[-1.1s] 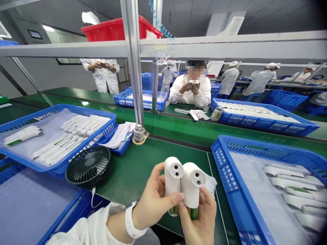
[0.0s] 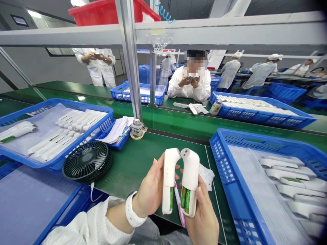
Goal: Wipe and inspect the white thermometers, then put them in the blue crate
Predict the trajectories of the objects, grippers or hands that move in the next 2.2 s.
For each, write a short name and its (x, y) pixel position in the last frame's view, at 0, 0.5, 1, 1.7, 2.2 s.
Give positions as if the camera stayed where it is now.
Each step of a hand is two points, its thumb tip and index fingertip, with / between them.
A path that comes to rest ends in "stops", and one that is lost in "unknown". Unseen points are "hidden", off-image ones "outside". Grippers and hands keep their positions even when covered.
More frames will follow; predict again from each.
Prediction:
white thermometer: (169, 180) (169, 181) (164, 180) (160, 178) (166, 178)
white thermometer: (190, 182) (189, 182) (188, 182) (186, 181) (182, 182)
left hand: (157, 157)/(173, 153) (179, 184)/(174, 160) (160, 159)/(177, 169) (157, 157)/(175, 161) (166, 164)/(172, 163)
right hand: (199, 185)/(192, 170) (197, 185)/(193, 172) (194, 184)/(192, 169) (194, 182)/(187, 170) (187, 182)/(182, 170)

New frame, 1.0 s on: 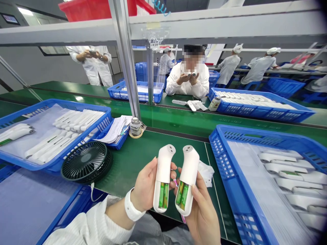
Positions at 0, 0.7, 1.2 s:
left hand: (158, 157)/(175, 167) (155, 156)/(174, 159) (165, 162)/(170, 161)
right hand: (194, 182)/(191, 167) (194, 180)/(186, 168) (186, 179)/(181, 168)

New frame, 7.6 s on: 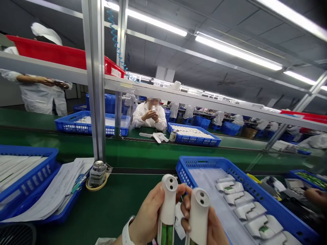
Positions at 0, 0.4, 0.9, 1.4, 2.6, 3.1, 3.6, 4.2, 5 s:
white thermometer: (168, 211) (151, 185) (152, 184) (153, 180) (159, 195) (145, 188) (150, 190) (152, 190) (153, 191)
white thermometer: (198, 219) (166, 185) (168, 184) (166, 186) (170, 185) (161, 191) (163, 187) (164, 182) (165, 181)
white wiping cloth: (179, 221) hidden hidden hidden (177, 211) (173, 207) stops
pink and white toothbrush: hidden hidden (152, 211) (152, 211) (152, 211) (171, 206) (189, 202) (186, 193) (185, 195)
left hand: (164, 184)/(180, 185) (146, 170)/(155, 159) (148, 166)/(160, 162) (162, 185)/(154, 162) (169, 198)/(166, 175) (165, 194)/(161, 173) (168, 194)/(161, 173) (168, 193)/(162, 172) (165, 192)/(161, 172)
right hand: (209, 204)/(190, 199) (176, 171)/(160, 172) (175, 168)/(163, 165) (173, 174)/(162, 168) (180, 200)/(177, 197) unknown

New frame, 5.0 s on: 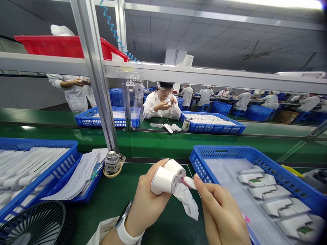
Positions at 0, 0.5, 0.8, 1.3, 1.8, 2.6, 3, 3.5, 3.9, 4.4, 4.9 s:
white thermometer: (162, 183) (153, 180) (152, 184) (152, 182) (160, 183) (155, 178) (169, 192) (174, 194) (183, 197) (180, 197) (181, 198)
white thermometer: (175, 174) (171, 186) (170, 189) (168, 187) (176, 187) (169, 181) (184, 196) (195, 197) (201, 200) (196, 199) (196, 199)
pink and white toothbrush: (200, 189) hidden hidden hidden outside hidden hidden hidden hidden hidden hidden
left hand: (176, 185)/(170, 163) (175, 190)/(170, 165) (174, 192)/(170, 166) (169, 179)/(171, 166) (172, 172)/(177, 165) (167, 166)/(170, 159) (182, 181)/(185, 174) (168, 163)/(187, 166) (181, 177)/(181, 166) (181, 177)/(180, 165) (180, 170)/(188, 169)

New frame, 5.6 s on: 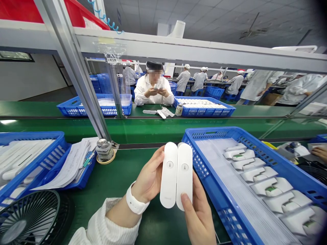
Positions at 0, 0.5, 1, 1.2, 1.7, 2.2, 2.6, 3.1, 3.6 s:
white thermometer: (169, 175) (161, 172) (162, 176) (163, 180) (166, 180) (172, 180) (171, 180) (174, 185) (172, 182)
white thermometer: (184, 176) (180, 182) (181, 183) (182, 183) (187, 182) (186, 181) (185, 181) (183, 191) (182, 194)
left hand: (166, 151)/(169, 145) (176, 170)/(152, 140) (165, 160)/(156, 142) (156, 152)/(161, 142) (156, 151)/(163, 142) (174, 163)/(172, 151) (175, 164)/(171, 153) (176, 165)/(183, 164) (182, 169)/(180, 165)
right hand: (185, 193)/(193, 172) (177, 204)/(188, 181) (178, 207)/(189, 181) (180, 206)/(189, 180) (186, 201)/(192, 178) (181, 212)/(191, 190) (179, 211)/(187, 189) (174, 210)/(185, 181) (174, 212)/(184, 182)

